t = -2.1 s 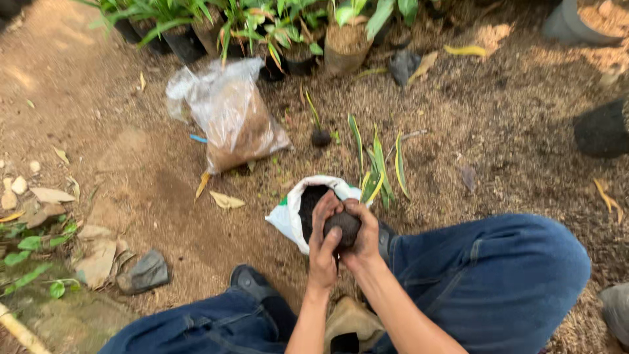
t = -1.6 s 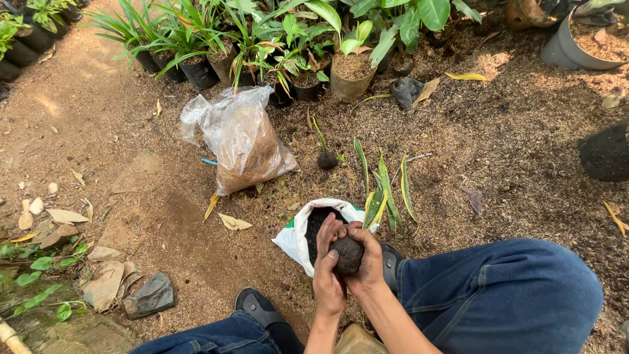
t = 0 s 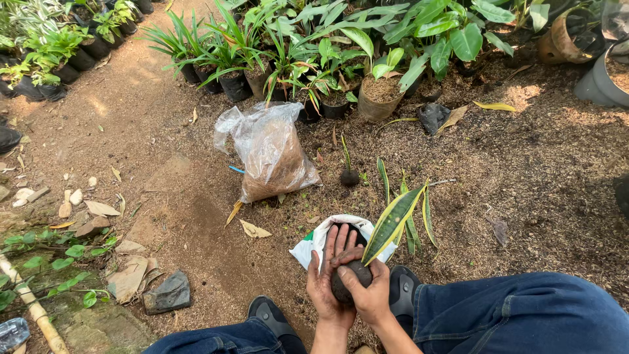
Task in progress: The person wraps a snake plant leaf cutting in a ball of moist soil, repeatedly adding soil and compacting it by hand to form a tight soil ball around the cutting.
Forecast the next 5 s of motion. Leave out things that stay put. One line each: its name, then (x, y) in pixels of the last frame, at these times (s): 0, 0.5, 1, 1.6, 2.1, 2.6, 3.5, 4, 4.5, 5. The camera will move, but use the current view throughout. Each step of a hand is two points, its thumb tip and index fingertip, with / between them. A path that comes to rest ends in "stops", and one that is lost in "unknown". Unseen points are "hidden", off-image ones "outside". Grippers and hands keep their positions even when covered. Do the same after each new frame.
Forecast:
soil ball with snake plant leaf cutting: (352, 278) (349, 283) (337, 281) (340, 281) (341, 289) (340, 286) (337, 276) (341, 276) (350, 282) (362, 276)
left hand: (311, 253)/(335, 228) (336, 276)/(328, 225) (322, 273)/(320, 228) (326, 274)/(321, 229) (323, 281)/(326, 238) (316, 275)/(324, 233) (331, 270)/(336, 255) (333, 265)/(339, 253) (337, 267)/(342, 240) (307, 261)/(317, 234)
right hand: (340, 270)/(343, 262) (347, 270)/(347, 240) (343, 273)/(334, 255) (342, 274)/(342, 245) (333, 283)/(330, 277) (326, 290)/(332, 262) (338, 277)/(348, 232) (358, 266)/(356, 235) (351, 262)/(345, 242) (357, 265)/(362, 259)

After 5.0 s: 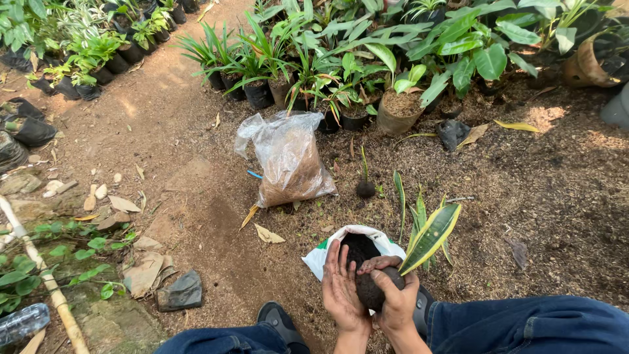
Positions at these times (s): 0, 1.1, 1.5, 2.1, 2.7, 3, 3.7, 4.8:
soil ball with snake plant leaf cutting: (378, 286) (356, 275) (371, 259) (375, 260) (380, 259) (375, 260) stops
left hand: (325, 267)/(334, 241) (316, 259)/(339, 245) (335, 252)/(345, 236) (349, 257)/(355, 241) (354, 257)/(364, 242) (359, 266)/(360, 242) (361, 274)/(365, 254) (373, 275)/(354, 239)
right hand: (374, 274)/(378, 269) (334, 287)/(353, 255) (353, 271)/(372, 240) (357, 271)/(373, 240) (367, 267)/(380, 242) (373, 262)/(376, 240) (373, 266)/(378, 240) (381, 262)/(381, 238)

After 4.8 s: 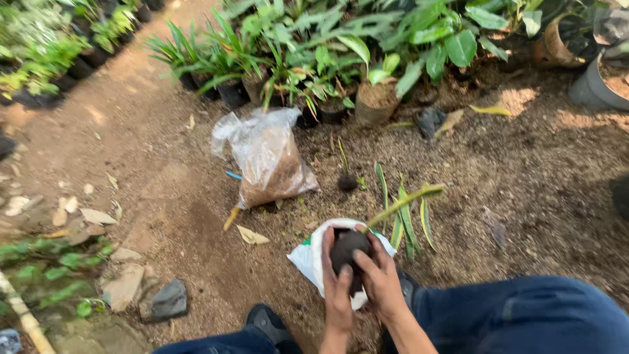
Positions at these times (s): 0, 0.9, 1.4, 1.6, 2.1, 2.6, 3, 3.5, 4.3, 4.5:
soil ball with snake plant leaf cutting: (350, 253) (331, 265) (335, 263) (335, 264) (335, 268) (335, 268) (339, 269) (321, 262) (345, 268) (344, 270)
left hand: (347, 266)/(329, 232) (315, 257)/(332, 245) (318, 253)/(336, 243) (316, 253)/(334, 246) (316, 255)/(336, 248) (309, 255)/(337, 246) (317, 256)/(336, 249) (299, 251)/(317, 245) (330, 265)/(338, 252) (328, 271)/(337, 255)
right hand: (356, 252)/(356, 228) (324, 272)/(332, 247) (319, 266)/(334, 247) (319, 272)/(337, 246) (322, 275)/(342, 250) (321, 276)/(339, 250) (323, 284)/(329, 244) (325, 267)/(339, 234) (347, 264)/(342, 250) (355, 270)/(344, 251)

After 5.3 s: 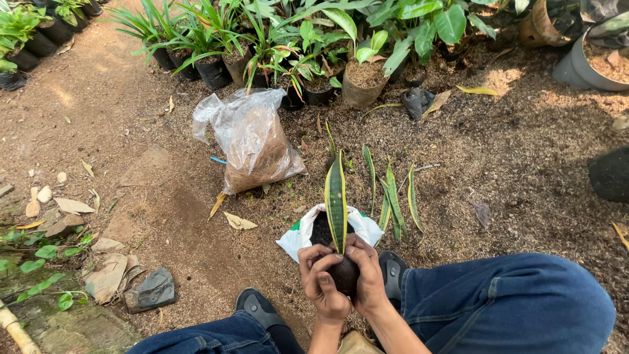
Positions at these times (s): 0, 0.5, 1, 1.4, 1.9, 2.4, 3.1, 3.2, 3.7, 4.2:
soil ball with snake plant leaf cutting: (343, 272) (341, 270) (347, 269) (354, 263) (355, 272) (357, 273) (325, 259) (324, 260) (324, 264) (295, 263)
left hand: (322, 274)/(340, 256) (316, 272)/(336, 249) (337, 283)/(339, 244) (365, 286)/(342, 249) (362, 296)/(340, 259) (366, 293)/(345, 261) (312, 240)/(325, 228) (309, 242)/(318, 234) (316, 245)/(322, 240) (273, 252)/(277, 243)
right hand: (350, 249)/(340, 250) (349, 253)/(341, 248) (381, 245)/(346, 243) (380, 239)/(348, 245) (386, 241)/(346, 255) (390, 237)/(346, 252) (351, 241)/(334, 236) (339, 246)/(339, 235) (336, 247)/(338, 224) (322, 273)/(323, 259)

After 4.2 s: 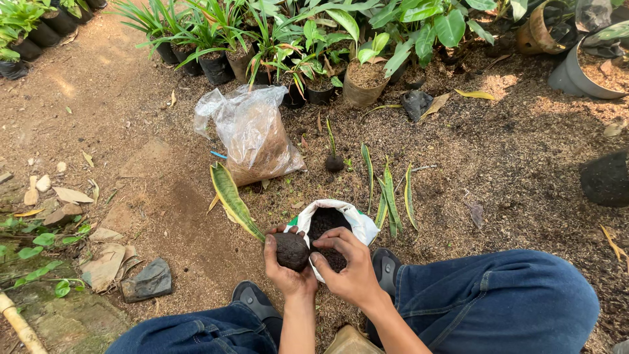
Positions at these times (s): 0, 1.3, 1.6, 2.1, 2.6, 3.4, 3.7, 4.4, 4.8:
soil ball with snake plant leaf cutting: (291, 250) (298, 250) (308, 255) (313, 256) (315, 258) (315, 261) (316, 261) (296, 255) (295, 259)
left hand: (269, 238)/(273, 230) (277, 235)/(291, 222) (299, 249)/(311, 218) (304, 252)/(317, 224) (296, 253)/(315, 227) (310, 251)/(329, 231) (317, 247)/(332, 233) (268, 241)/(297, 218) (269, 251)/(295, 227)
right hand: (317, 259)/(318, 245) (324, 244)/(326, 230) (327, 250)/(325, 241) (339, 241)/(339, 238) (326, 276)/(326, 254) (338, 260)/(333, 249) (341, 259)/(339, 250) (333, 266)/(330, 248) (352, 247)/(352, 248)

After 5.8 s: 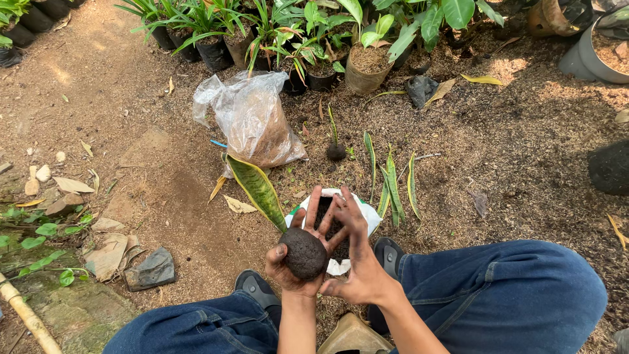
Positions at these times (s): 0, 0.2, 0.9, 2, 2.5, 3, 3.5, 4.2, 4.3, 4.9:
soil ball with snake plant leaf cutting: (303, 253) (302, 254) (296, 243) (291, 240) (297, 240) (304, 239) stops
left hand: (284, 251)/(300, 211) (286, 253)/(301, 213) (273, 230)/(285, 213) (271, 222)/(283, 219) (270, 220)/(289, 215) (286, 226)/(295, 216) (285, 227)/(298, 215) (284, 225)/(291, 222) stops
right hand: (318, 291)/(329, 214) (323, 288)/(343, 216) (324, 293)/(343, 219) (296, 301)/(307, 234) (306, 255)/(313, 215) (311, 251)/(310, 223) (312, 264)/(317, 220) (305, 272)/(305, 225) (309, 271)/(307, 226) (303, 263)/(305, 226)

